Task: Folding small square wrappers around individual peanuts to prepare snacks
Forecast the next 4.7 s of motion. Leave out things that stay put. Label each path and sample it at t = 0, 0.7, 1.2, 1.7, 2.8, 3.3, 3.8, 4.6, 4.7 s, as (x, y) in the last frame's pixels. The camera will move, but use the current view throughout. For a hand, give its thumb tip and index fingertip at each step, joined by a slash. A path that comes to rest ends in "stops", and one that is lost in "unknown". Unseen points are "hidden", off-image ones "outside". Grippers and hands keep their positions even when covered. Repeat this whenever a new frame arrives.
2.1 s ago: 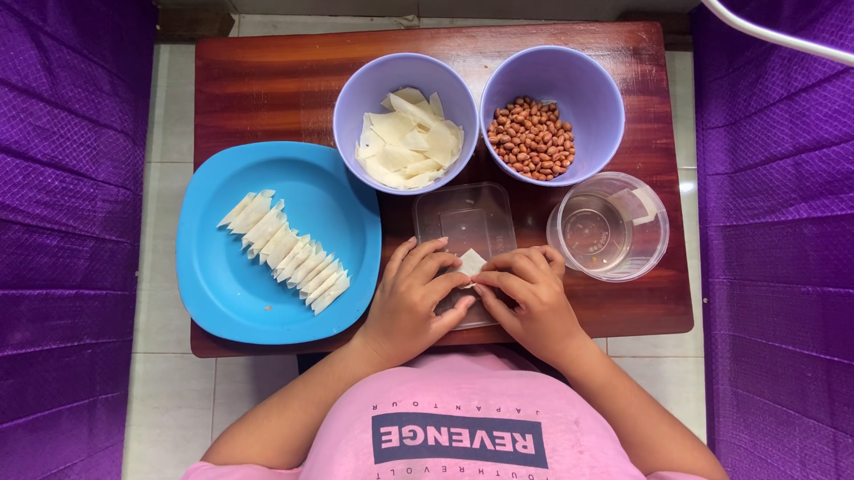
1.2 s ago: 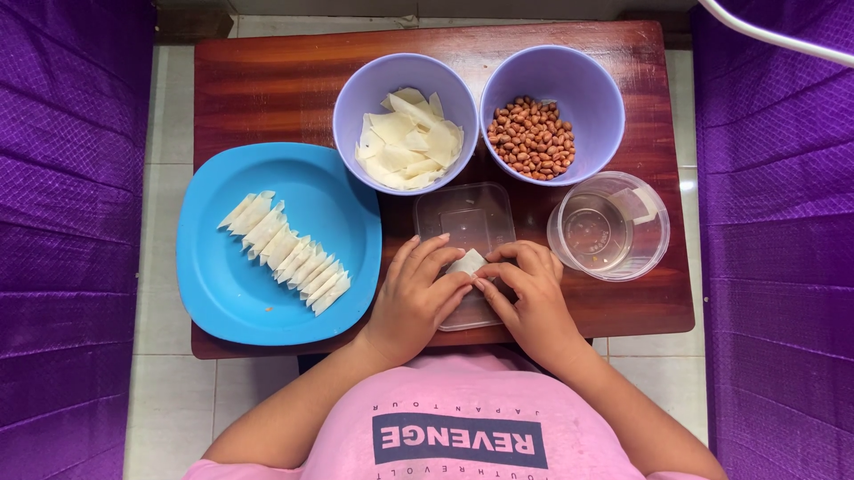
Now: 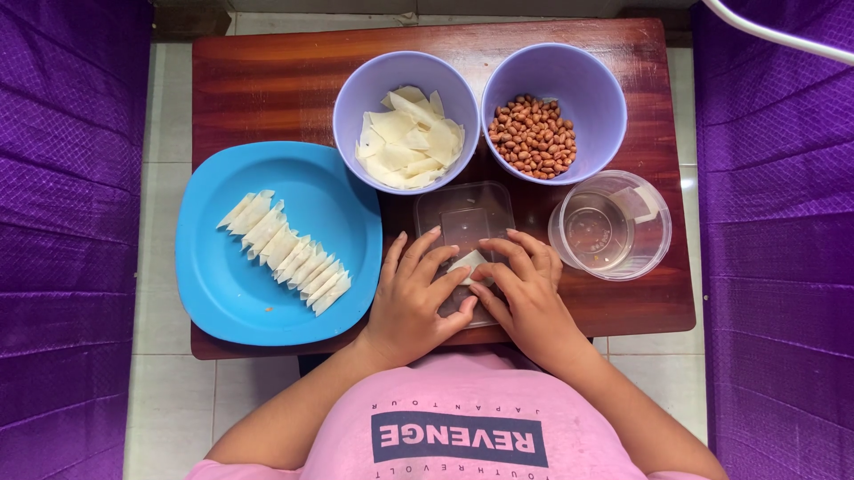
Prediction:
left hand: (471, 297)/(467, 273) (466, 288)/(463, 278) (466, 289)/(461, 278) (465, 285)/(459, 275) (460, 274)/(458, 267) (461, 275)/(458, 270) stops
right hand: (473, 286)/(478, 280) (472, 283)/(478, 278) (477, 285)/(476, 280) (475, 278)/(476, 273) (471, 276)/(472, 266) (473, 274)/(473, 259) (470, 271)/(472, 265) (565, 264)/(586, 259) (562, 264)/(587, 266)

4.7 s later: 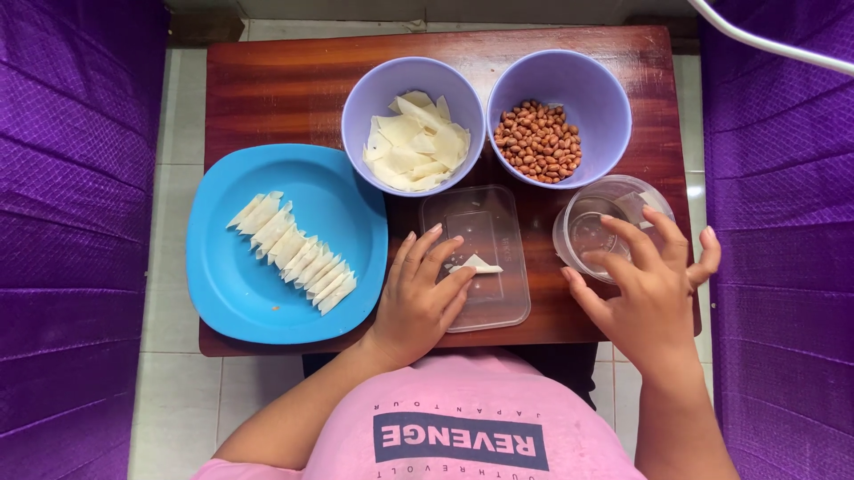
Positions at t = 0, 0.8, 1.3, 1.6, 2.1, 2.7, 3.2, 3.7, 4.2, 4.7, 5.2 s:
right hand: (568, 266)/(592, 268) (531, 292)/(519, 275) (499, 278)/(482, 262) (493, 279)/(474, 262) (501, 275)/(479, 263) (500, 273)/(476, 259) (498, 275)/(475, 256) (477, 276)/(478, 269) (481, 276)/(481, 268) (479, 268)/(478, 260) (477, 270)/(477, 263)

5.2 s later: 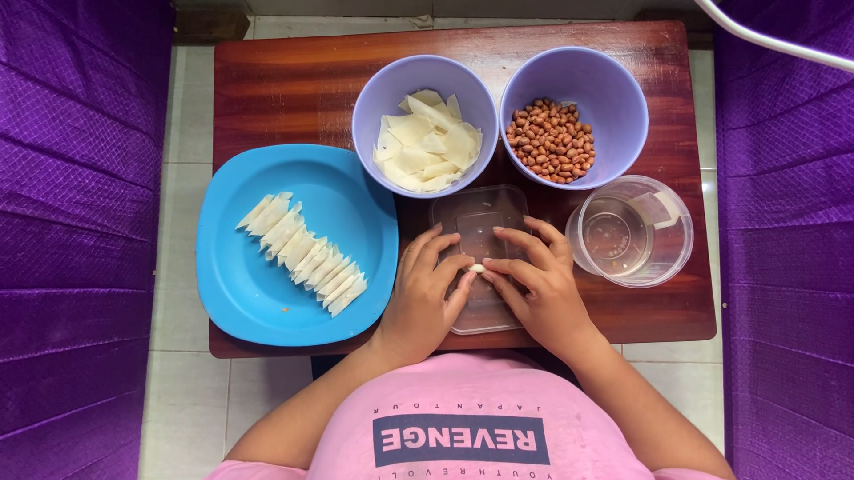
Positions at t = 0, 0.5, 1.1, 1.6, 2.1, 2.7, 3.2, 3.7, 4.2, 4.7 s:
small white wrapper: (478, 268) (479, 268) (479, 267) (481, 268) (480, 269) (480, 270) (481, 269) (489, 282) (479, 297) (435, 314)
left hand: (472, 272)/(471, 262) (473, 272)/(470, 264) (474, 274)/(475, 258) (474, 273)/(474, 264) (475, 273)/(473, 264) (474, 273)/(474, 264) (478, 278)/(477, 259) (485, 287)/(481, 275) (493, 305)/(487, 296) (432, 324)/(434, 311)
right hand: (487, 272)/(487, 266) (488, 273)/(485, 262) (488, 273)/(484, 260) (492, 273)/(490, 264) (488, 273)/(489, 263) (485, 273)/(485, 264) (490, 275)/(491, 266) (492, 292)/(489, 276) (504, 305)/(496, 296) (448, 311)/(445, 304)

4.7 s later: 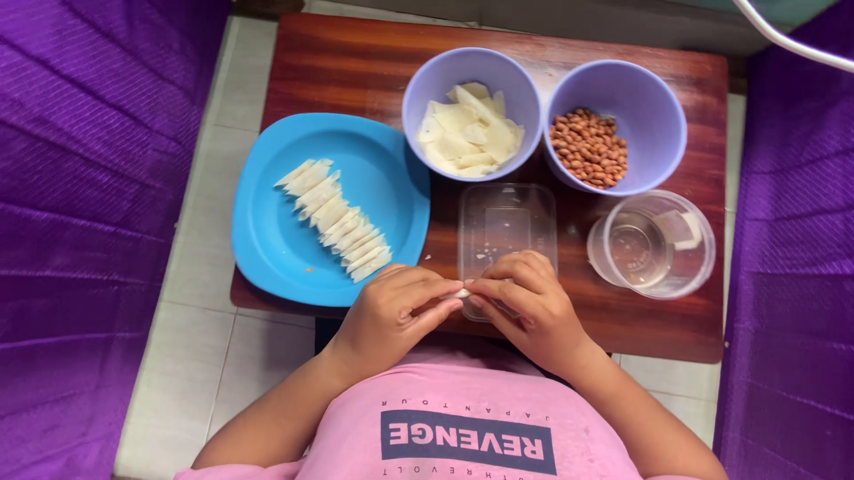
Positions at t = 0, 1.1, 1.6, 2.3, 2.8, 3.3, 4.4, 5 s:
small white wrapper: (462, 293) (330, 238) (336, 239) (334, 238) (335, 234) hidden hidden hidden
left hand: (458, 302)/(463, 290) (329, 243)/(327, 238) (333, 245)/(331, 243) (332, 241)/(326, 243) (336, 240)/(331, 238) (418, 174)/(422, 145) (446, 125)/(446, 99) (476, 138)/(477, 121)
right hand: (474, 294)/(472, 286) (337, 229)/(340, 224) (344, 233)/(346, 226) (352, 232)/(343, 229) (357, 241)/(348, 239) (502, 146)/(493, 115) (495, 147)/(476, 115) (508, 144)/(500, 122)

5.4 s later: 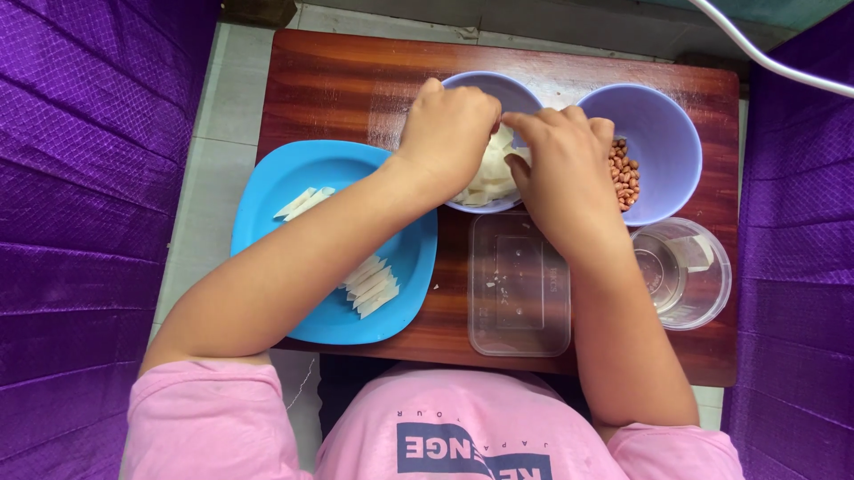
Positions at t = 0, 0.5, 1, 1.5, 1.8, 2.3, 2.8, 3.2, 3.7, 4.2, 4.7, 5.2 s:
small white wrapper: hidden (507, 132) (533, 282) (532, 299) (548, 291) (543, 310) (526, 290) (524, 284) (512, 284) (529, 291) stops
left hand: (465, 123)/(481, 136) (481, 140)/(482, 151) (534, 263)/(543, 258) (525, 278)/(533, 272) (526, 291)/(534, 285) (518, 322)/(521, 319) (508, 338)/(512, 334) (507, 307)/(511, 294) (498, 312)/(510, 276) (522, 301)/(528, 286) (578, 161)/(581, 175) (576, 160)/(575, 172)
right hand: (512, 163)/(504, 121) (529, 179)/(523, 148) (539, 274)/(543, 241) (541, 307)/(548, 271) (567, 299)/(566, 288) (562, 312)/(560, 305) (533, 286)/(520, 249) (523, 306)/(524, 282) (523, 312)/(512, 288) (562, 312)/(551, 290) (629, 201)/(621, 186) (616, 204)/(609, 195)

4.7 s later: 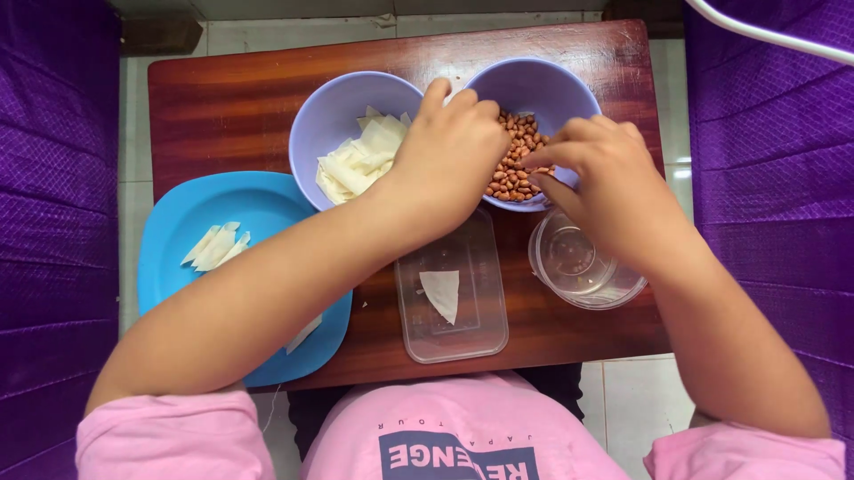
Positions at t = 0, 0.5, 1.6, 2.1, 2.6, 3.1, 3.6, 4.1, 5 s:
left hand: (476, 149)/(484, 162) (485, 145)/(489, 157) (451, 331)/(461, 277) (436, 316)/(444, 297) (435, 304)/(444, 297) (431, 303)/(442, 296) (439, 312)/(443, 295) (441, 314)/(444, 295) (437, 307)/(437, 308)
right hand: (533, 183)/(522, 169) (532, 184)/(522, 177) (456, 339)/(453, 322) (451, 313)/(446, 306) (452, 314)/(447, 304) (449, 317)/(444, 304) (453, 316)/(442, 301) (454, 308)/(443, 301) (451, 301)/(444, 281)

